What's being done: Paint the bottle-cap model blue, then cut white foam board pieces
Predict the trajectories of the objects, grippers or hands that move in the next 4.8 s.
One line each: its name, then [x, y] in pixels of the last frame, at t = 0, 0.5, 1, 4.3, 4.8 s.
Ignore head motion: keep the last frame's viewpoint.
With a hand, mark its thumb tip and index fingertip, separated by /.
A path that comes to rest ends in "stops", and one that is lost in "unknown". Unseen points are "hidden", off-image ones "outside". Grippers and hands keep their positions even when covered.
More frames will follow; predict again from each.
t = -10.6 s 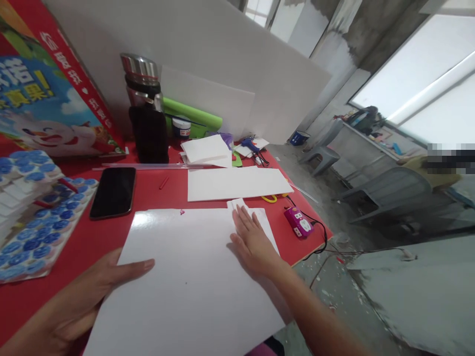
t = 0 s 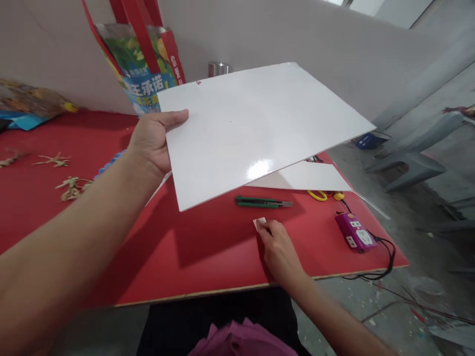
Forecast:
large white foam board: [256, 129] [261, 131] [257, 137] [242, 208] [246, 219]
white tissue: [260, 224] [266, 231] [272, 239] hidden hidden
left hand: [191, 119]/[196, 105] [200, 121]/[203, 106] [203, 132]/[204, 120] [195, 183]/[195, 170] [196, 183]/[196, 170]

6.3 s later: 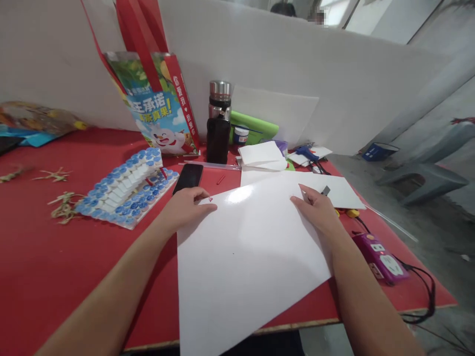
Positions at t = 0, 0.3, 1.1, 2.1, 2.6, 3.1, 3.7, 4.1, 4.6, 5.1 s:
large white foam board: [249, 255] [248, 252] [249, 253] [248, 253] [258, 239] [255, 215] [262, 210] [257, 184] [271, 183] [226, 94]
left hand: [216, 204]/[210, 202] [212, 194]/[207, 205] [216, 202]/[212, 200] [194, 180]/[210, 199] [198, 187]/[188, 174] [212, 204]/[209, 191] [197, 180]/[208, 188] [201, 183]/[214, 184] [206, 189]/[207, 180] unknown
right hand: [292, 197]/[295, 186] [292, 197]/[296, 188] [292, 198]/[297, 189] [293, 200]/[296, 191] [309, 193]/[311, 192] [322, 190]/[321, 194] [330, 197]/[328, 198] [323, 193]/[320, 194] [289, 222]/[316, 183] [314, 223]/[329, 177]

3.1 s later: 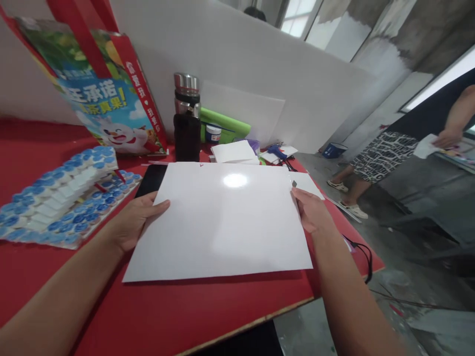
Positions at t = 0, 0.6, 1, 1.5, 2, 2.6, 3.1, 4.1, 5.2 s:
large white foam board: [225, 218] [232, 213] [225, 186] [225, 187] [182, 89] [276, 222] [238, 226] [213, 299] [239, 265]
green utility knife: [295, 185] [295, 185] [295, 185] [295, 185] [295, 185] hidden hidden [310, 204] [360, 165]
long white foam board strip: [306, 184] [306, 184] [306, 184] [306, 184] [306, 184] [306, 184] [306, 184] [306, 184] [309, 153]
left hand: [180, 210]/[178, 196] [161, 184]/[177, 192] [163, 189]/[182, 188] [173, 195]/[175, 184] unknown
right hand: [288, 187]/[288, 191] [295, 193]/[294, 194] [290, 190]/[287, 191] [259, 221]/[281, 182] [281, 220]/[290, 176] [292, 244]/[278, 232] [288, 228]/[287, 221] [302, 215]/[309, 223] [337, 169]/[341, 174]

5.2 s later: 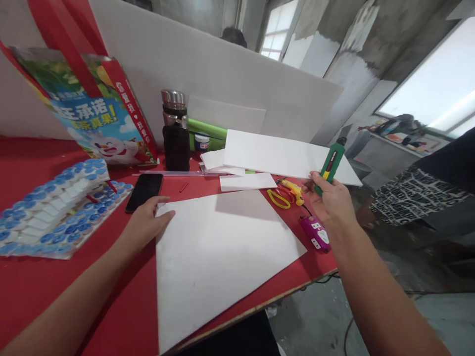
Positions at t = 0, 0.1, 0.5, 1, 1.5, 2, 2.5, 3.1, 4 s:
large white foam board: [219, 252] [230, 264] [230, 264] [230, 264] [258, 241] [235, 237] [249, 227] stops
green utility knife: [330, 164] [326, 166] [282, 176] [231, 202] [258, 304] [231, 262] [250, 234] [245, 238] [223, 262]
long white foam board strip: [286, 156] [282, 160] [237, 230] [205, 272] [198, 269] [98, 283] [185, 268] [200, 259] [203, 257]
left hand: [180, 213]/[173, 202] [180, 213]/[173, 202] [169, 185]/[170, 188] unknown
right hand: [310, 170]/[313, 173] [306, 174]/[309, 176] [275, 198]/[277, 198] [235, 221]/[236, 221] [264, 296]/[271, 289] [241, 264]/[251, 261] [245, 246]/[243, 232] [244, 250]/[251, 251] [240, 261]/[242, 264]

